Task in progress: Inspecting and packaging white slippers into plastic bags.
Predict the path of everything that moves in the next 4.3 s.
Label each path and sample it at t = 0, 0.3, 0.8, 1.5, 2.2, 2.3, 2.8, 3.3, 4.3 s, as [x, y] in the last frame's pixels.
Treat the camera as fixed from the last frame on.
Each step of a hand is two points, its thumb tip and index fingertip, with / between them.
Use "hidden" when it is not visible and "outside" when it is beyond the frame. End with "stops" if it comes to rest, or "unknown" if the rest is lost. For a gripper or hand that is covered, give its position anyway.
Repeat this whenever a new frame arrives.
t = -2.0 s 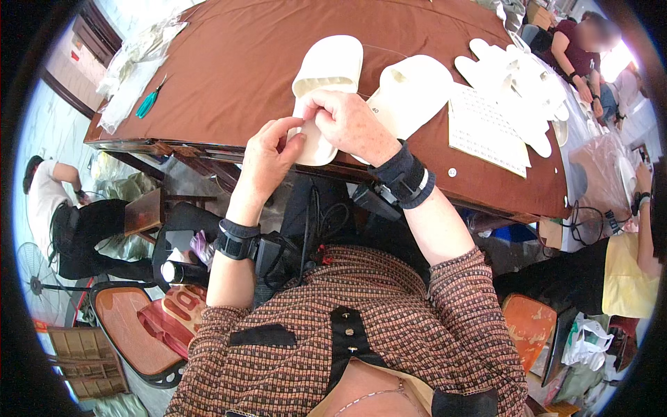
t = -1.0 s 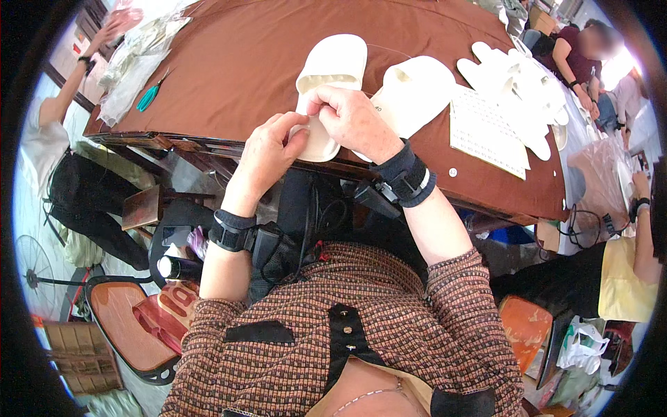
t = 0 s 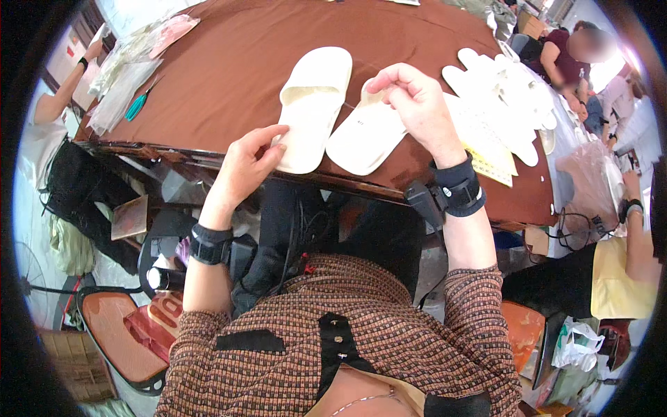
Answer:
pair of white slippers: [346, 113] [341, 112] [344, 114] [350, 101] [348, 103] [347, 104] [346, 106] [352, 120] [371, 121]
left hand: [277, 148]/[282, 126] [280, 143]/[275, 125] [286, 145]/[297, 146] [285, 148]/[290, 133] [282, 151]/[287, 134] [280, 153]/[285, 135] [283, 150]/[289, 134] [289, 151]/[300, 145] unknown
right hand: [388, 88]/[374, 86] [398, 86]/[393, 77] [388, 102]/[395, 76] [396, 89]/[404, 68] [396, 88]/[405, 64] [395, 85]/[404, 62] [393, 88]/[400, 67] [389, 102]/[395, 82] [395, 101]/[398, 81]

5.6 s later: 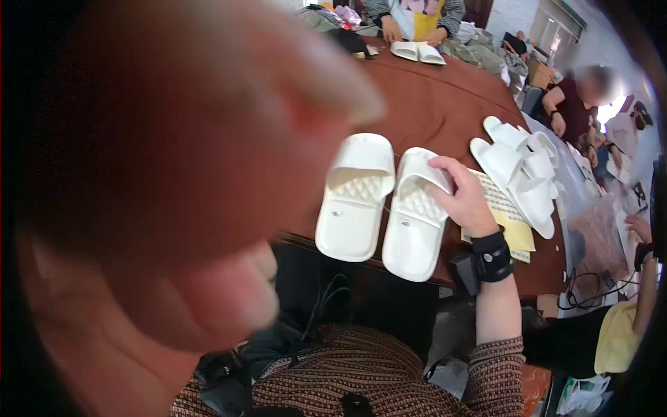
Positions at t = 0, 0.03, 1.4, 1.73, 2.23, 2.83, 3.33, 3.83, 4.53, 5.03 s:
pair of white slippers: [386, 204] [387, 205] [388, 201] [382, 208] [387, 203] [388, 216] [388, 199] [392, 189] [386, 187] [518, 118]
left hand: [78, 355]/[88, 307] [74, 360]/[81, 307] [331, 182]/[335, 168] [355, 154]/[362, 144] [371, 130]/[373, 130] [364, 148]/[361, 148] [363, 130]/[359, 134] [360, 126]/[359, 127] [340, 112]/[341, 119] [340, 111]/[340, 118]
right hand: [431, 190]/[435, 165] [436, 190]/[440, 165] [430, 181]/[435, 154] [425, 201]/[431, 169] [438, 195]/[449, 161] [436, 212]/[439, 177] [437, 207]/[430, 169] [429, 185]/[414, 147] [408, 170]/[409, 162] [541, 118]/[535, 111]

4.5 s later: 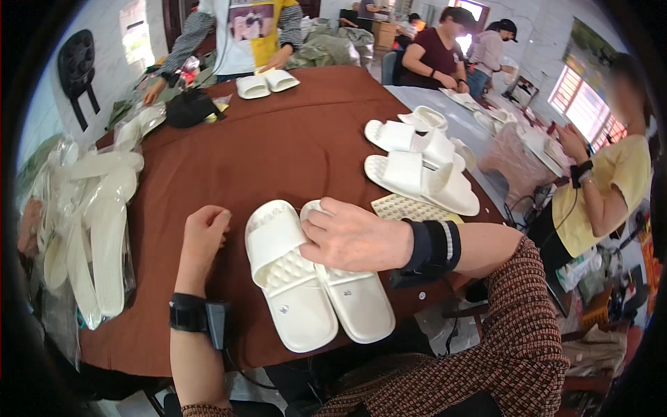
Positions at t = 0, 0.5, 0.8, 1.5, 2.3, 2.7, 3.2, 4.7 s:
pair of white slippers: [315, 276] [403, 121] [437, 136] stops
pair of white slippers: [100, 250] [100, 250] [100, 250] [100, 250] [94, 252] [168, 219] [269, 254] [270, 247]
clear plastic bag: [102, 255] [102, 255] [102, 255] [102, 255] [97, 258] [178, 239] [259, 270] [260, 252]
left hand: [226, 213]/[230, 218] [225, 212]/[229, 217] [228, 216]/[231, 220] [192, 236]/[172, 220] [92, 267]/[94, 273] [78, 246]/[90, 233] [147, 274]/[139, 259] [212, 288]/[201, 257]
right hand: [326, 250]/[323, 243] [428, 107]/[420, 102] [440, 119]/[435, 108] [392, 223]/[377, 209] [407, 229]/[394, 215] [390, 218]/[374, 197] [380, 213]/[361, 185] [314, 179]/[313, 183]

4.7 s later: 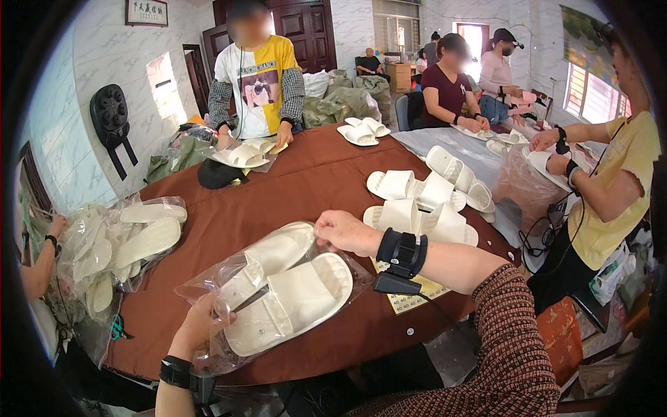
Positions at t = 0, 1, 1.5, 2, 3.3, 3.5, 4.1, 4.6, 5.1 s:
pair of white slippers: [279, 290] [280, 242] [278, 231] [275, 257] [270, 316] [273, 321] [269, 322] [256, 326] [256, 333]
clear plastic bag: [271, 294] [274, 248] [277, 229] [275, 257] [254, 318] [256, 320] [251, 314] [255, 298] [268, 299]
left hand: [232, 321]/[226, 296] [241, 288]/[251, 277] [213, 303]/[222, 285] [203, 337]/[206, 308] [226, 358]/[233, 338] [227, 361]/[238, 341] [240, 368]/[244, 344] [228, 382]/[223, 351] [230, 391]/[228, 362]
right hand: [314, 233]/[316, 237] [272, 124]/[257, 125] [330, 115]/[328, 114] [325, 129]/[323, 129] [315, 243]/[317, 247] [311, 238]/[312, 243] [297, 235]/[296, 240] [315, 211]/[315, 216] [311, 198]/[309, 195]

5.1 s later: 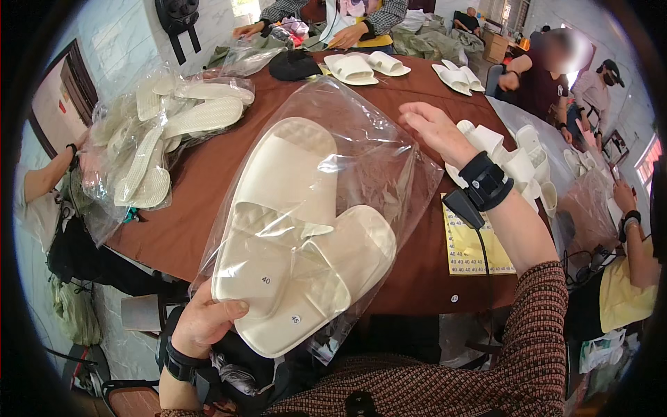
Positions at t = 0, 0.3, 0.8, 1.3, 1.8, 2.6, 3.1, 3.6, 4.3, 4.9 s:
pair of white slippers: [297, 245] [312, 241] [299, 238] [273, 222] [302, 238] [342, 228] [335, 241] stops
clear plastic bag: [323, 208] [324, 211] [337, 182] [310, 144] [351, 150] [463, 104] [355, 113] [284, 142] [237, 166] [224, 180]
left hand: [242, 306]/[249, 270] [249, 321]/[258, 280] [239, 304]/[248, 266] [220, 280]/[229, 248] [241, 289]/[251, 257] [293, 260]/[295, 274] [309, 252]/[319, 225] [253, 226]/[257, 191] [151, 195]/[155, 195] [152, 176]/[150, 174]
right hand: [402, 117]/[398, 115] [365, 113]/[363, 117] [410, 92]/[413, 100] [429, 121]/[413, 138] [426, 121]/[418, 129] [466, 85]/[456, 75] [341, 189]/[326, 176] [283, 203]/[264, 199] [241, 194]/[237, 196] [232, 210]/[228, 216]

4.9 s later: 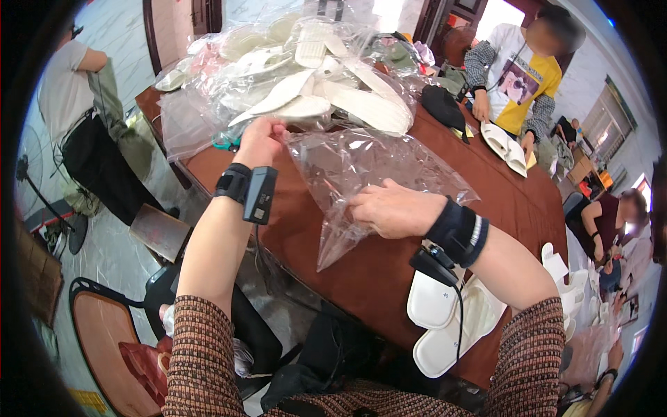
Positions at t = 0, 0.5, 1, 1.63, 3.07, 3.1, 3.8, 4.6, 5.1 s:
pair of white slippers: [450, 311] [450, 311] [450, 311] [463, 303] [477, 299] [478, 299] [475, 298] stops
left hand: [283, 120]/[282, 117] [295, 128]/[299, 126] [284, 152]/[285, 142] [412, 314]/[429, 293] [439, 348]/[450, 326] [441, 349]/[453, 327] [453, 358]/[467, 340] [454, 359]/[470, 340] unknown
right hand: [375, 220]/[363, 221] [312, 190]/[308, 173] [450, 319]/[477, 297] [500, 401]/[507, 390] [500, 340]/[500, 326] [500, 341]/[499, 327] [495, 336]/[497, 324] [497, 338]/[501, 324] [489, 328]/[491, 317]

